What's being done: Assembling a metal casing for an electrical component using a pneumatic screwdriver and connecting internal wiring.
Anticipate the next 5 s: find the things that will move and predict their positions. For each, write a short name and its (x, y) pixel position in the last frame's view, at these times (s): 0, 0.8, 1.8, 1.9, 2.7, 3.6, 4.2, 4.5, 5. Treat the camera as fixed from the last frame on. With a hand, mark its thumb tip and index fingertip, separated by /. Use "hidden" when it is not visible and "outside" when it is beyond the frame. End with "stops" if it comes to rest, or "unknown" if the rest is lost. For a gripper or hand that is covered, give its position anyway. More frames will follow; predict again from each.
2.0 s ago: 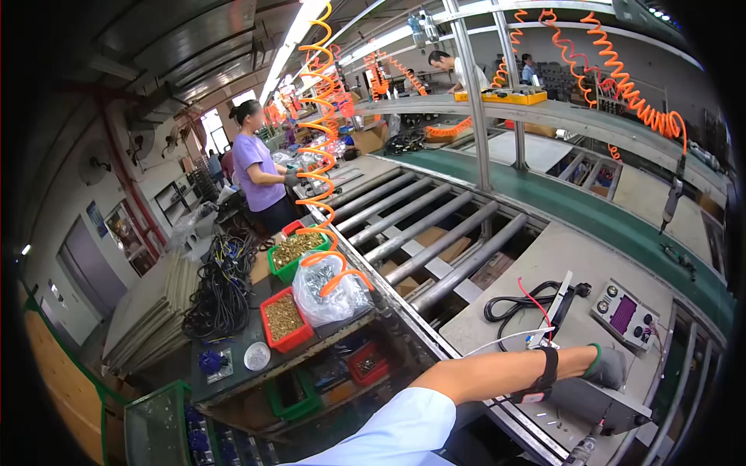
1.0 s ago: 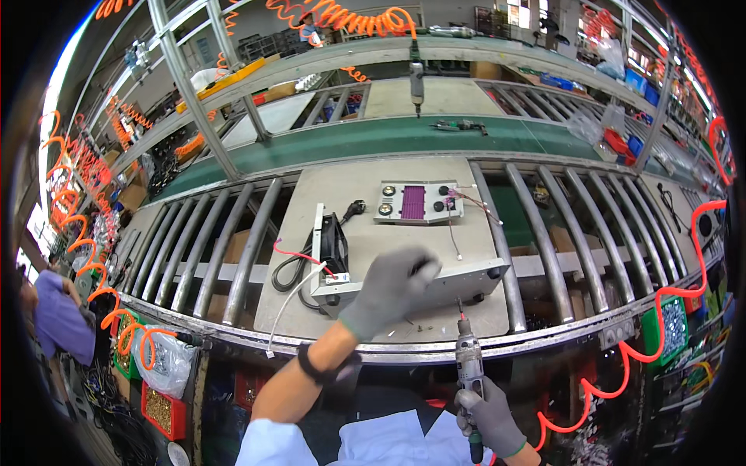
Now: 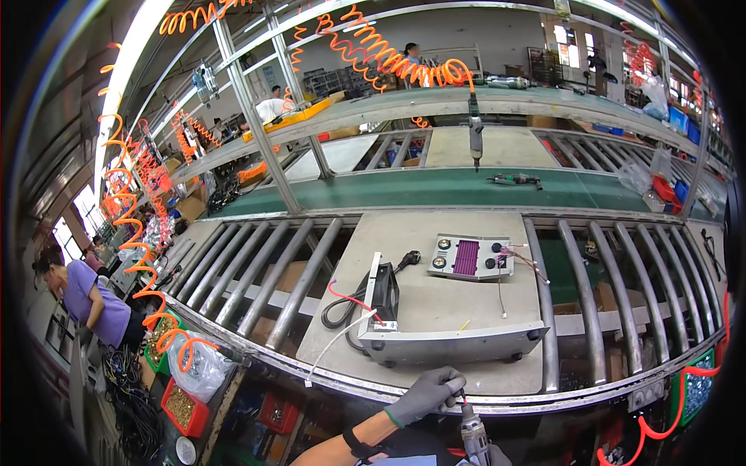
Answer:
silver pneumatic screwdriver: (474, 439) (484, 434) (478, 420) (477, 418) (473, 421) (470, 414) (479, 425) (483, 429) (481, 432)
left hand: (463, 379)/(463, 385) (443, 390)/(444, 384) (471, 311)/(467, 317) (475, 318)/(470, 323) (461, 352)/(465, 350) (468, 345)/(460, 346) (485, 304)/(479, 304) (459, 385)/(456, 381) (455, 376)/(462, 369)
right hand: (466, 464)/(474, 456) (470, 459)/(477, 452) (464, 440)/(470, 440) (464, 440)/(469, 439) (462, 440)/(465, 432) (460, 433)/(459, 435) (463, 448)/(470, 448) (469, 455)/(476, 452) (468, 458)/(472, 453)

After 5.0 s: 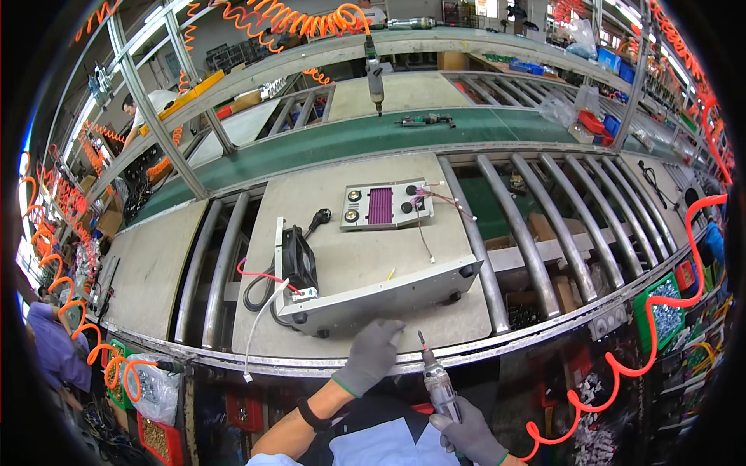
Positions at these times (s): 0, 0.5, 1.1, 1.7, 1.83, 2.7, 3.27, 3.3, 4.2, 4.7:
silver pneumatic screwdriver: (439, 388) (414, 398) (419, 390) (380, 374) (380, 373) (369, 371) (364, 374) (364, 373) (442, 393) (416, 398)
left hand: (395, 334)/(400, 324) (377, 337)/(385, 331) (372, 346)/(365, 343) (313, 278)/(319, 272) (327, 274)/(326, 275) (348, 293)/(340, 296) (349, 293)/(339, 296) (349, 293)/(339, 296) (404, 333)/(403, 328) (388, 339)/(388, 345)
right hand: (435, 418)/(438, 411) (412, 434)/(423, 418) (414, 423)/(424, 414) (375, 409)/(387, 401) (374, 407)/(384, 401) (368, 405)/(375, 405) (357, 404)/(363, 405) (357, 404)/(363, 406) (433, 422)/(438, 410) (413, 429)/(419, 412)

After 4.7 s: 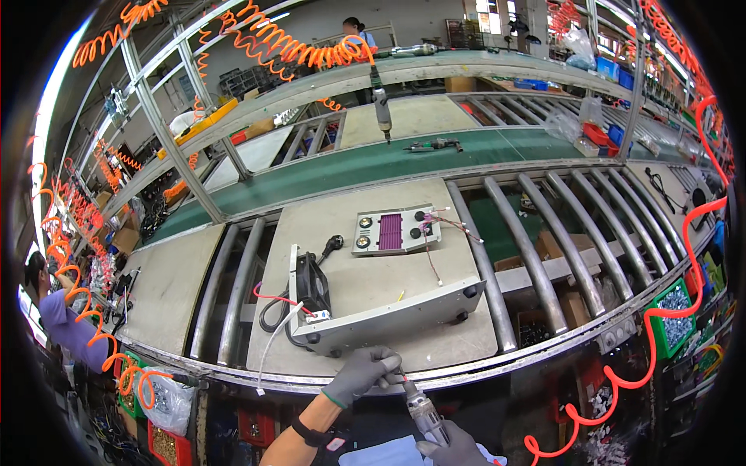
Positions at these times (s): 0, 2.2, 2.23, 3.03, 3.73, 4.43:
silver pneumatic screwdriver: (424, 415) (390, 396) (389, 396) stops
left hand: (397, 359)/(398, 364) (366, 318)/(366, 313) (366, 319)/(366, 315) (371, 325)/(371, 322) (368, 323)/(368, 319) (363, 322)/(361, 318)
right hand: (420, 444)/(427, 429) (383, 423)/(393, 421) (383, 423)/(393, 420) (384, 420)/(390, 417) (381, 420)/(384, 418) (378, 417)/(382, 419)

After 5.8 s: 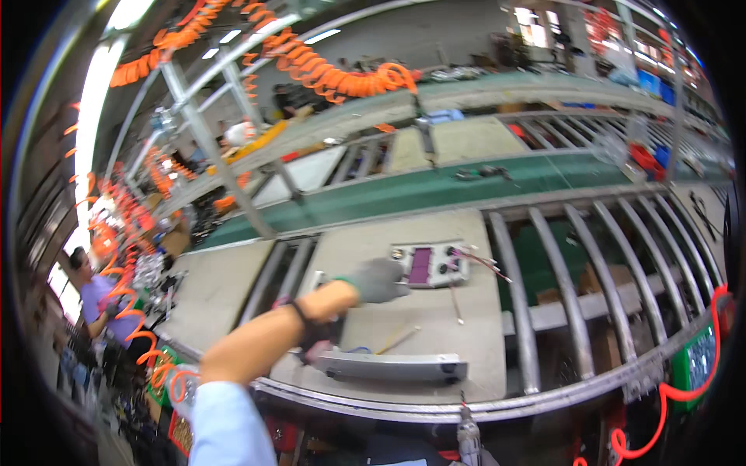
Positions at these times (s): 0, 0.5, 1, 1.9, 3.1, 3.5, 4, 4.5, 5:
silver pneumatic screwdriver: (469, 440) (476, 440) (475, 442) (462, 410) (483, 432) (517, 438) (553, 416) (500, 423) (501, 421)
front panel with purple grille, knobs and wires: (427, 266) (418, 266) (496, 299) (435, 301) stops
left hand: (407, 298)/(397, 287) (422, 292)/(423, 293) (491, 284)/(481, 293) (368, 367)/(356, 348) (243, 447)/(245, 448) (377, 440)/(379, 434) (420, 435)/(420, 426) (446, 421)/(447, 410) (420, 406)/(422, 399)
right hand: (458, 465)/(465, 459) outside/(479, 463) outside/(474, 460) (447, 433)/(455, 429) (472, 429)/(478, 427) outside/(532, 438) (571, 440)/(574, 408) (525, 445)/(524, 412) (526, 444)/(526, 411)

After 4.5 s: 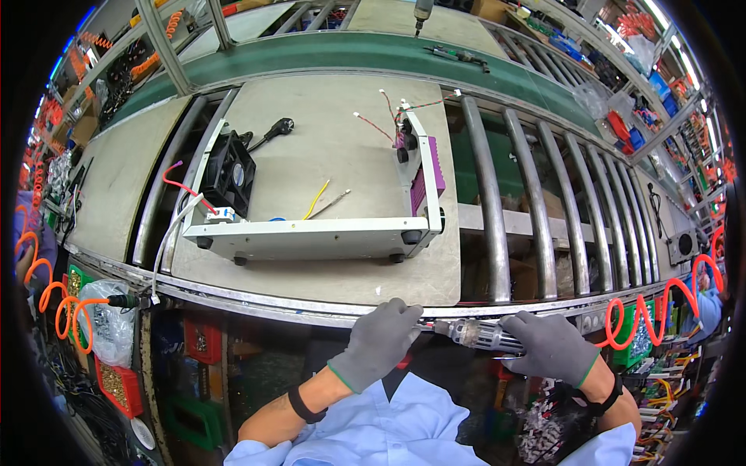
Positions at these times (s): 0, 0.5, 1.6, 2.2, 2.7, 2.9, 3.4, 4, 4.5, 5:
silver pneumatic screwdriver: (480, 336) (481, 333) (465, 329) (486, 333) (490, 332) (489, 333) (484, 331) (491, 337) (500, 346) (451, 356)
left hand: (416, 328)/(417, 315) (387, 310)/(388, 300) (391, 324)/(393, 311) (388, 308)/(388, 302) (384, 308)/(393, 301) (405, 319)/(408, 306) (404, 324)/(405, 309) (410, 316)/(407, 313) (415, 320)/(409, 317) (394, 278)/(403, 287)
right hand: (509, 364)/(508, 326) (509, 362)/(510, 325) (497, 359)/(495, 320) (515, 363)/(515, 324) (520, 363)/(521, 325) (520, 364)/(523, 326) (513, 359)/(517, 326) (512, 368)/(516, 335) (508, 378)/(517, 340) (445, 393)/(461, 364)

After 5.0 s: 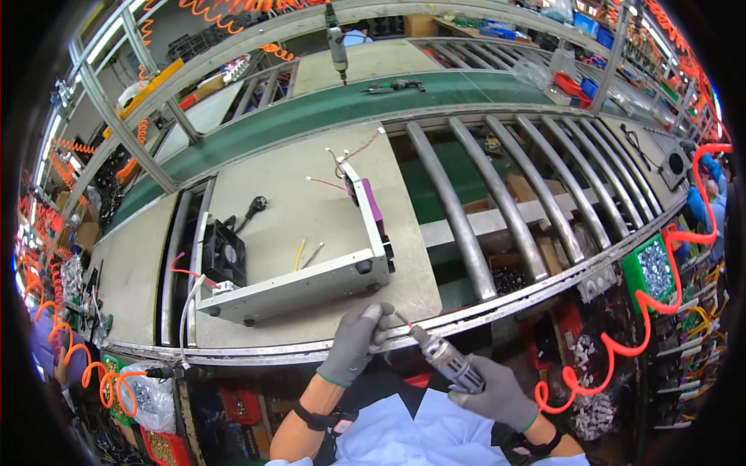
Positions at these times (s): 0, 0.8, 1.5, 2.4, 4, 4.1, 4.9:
silver pneumatic screwdriver: (449, 361) (420, 351) (412, 340) (407, 337) (409, 364) (408, 365) (418, 332)
grey metal casing with fan and power cord: (291, 291) (291, 291) (297, 290) (304, 288) (279, 291) (279, 291) (272, 295)
left hand: (375, 306)/(389, 312) (389, 299)/(393, 307) (359, 282)/(347, 272) (352, 279)/(349, 273) (367, 294)/(368, 302) (368, 294)/(369, 302) (346, 245)/(344, 248)
right hand: (452, 396)/(462, 366) (416, 388)/(422, 378) (403, 373)/(410, 361) (399, 367)/(408, 357) (402, 407)/(414, 382) (402, 408)/(414, 383) (411, 374)/(420, 360)

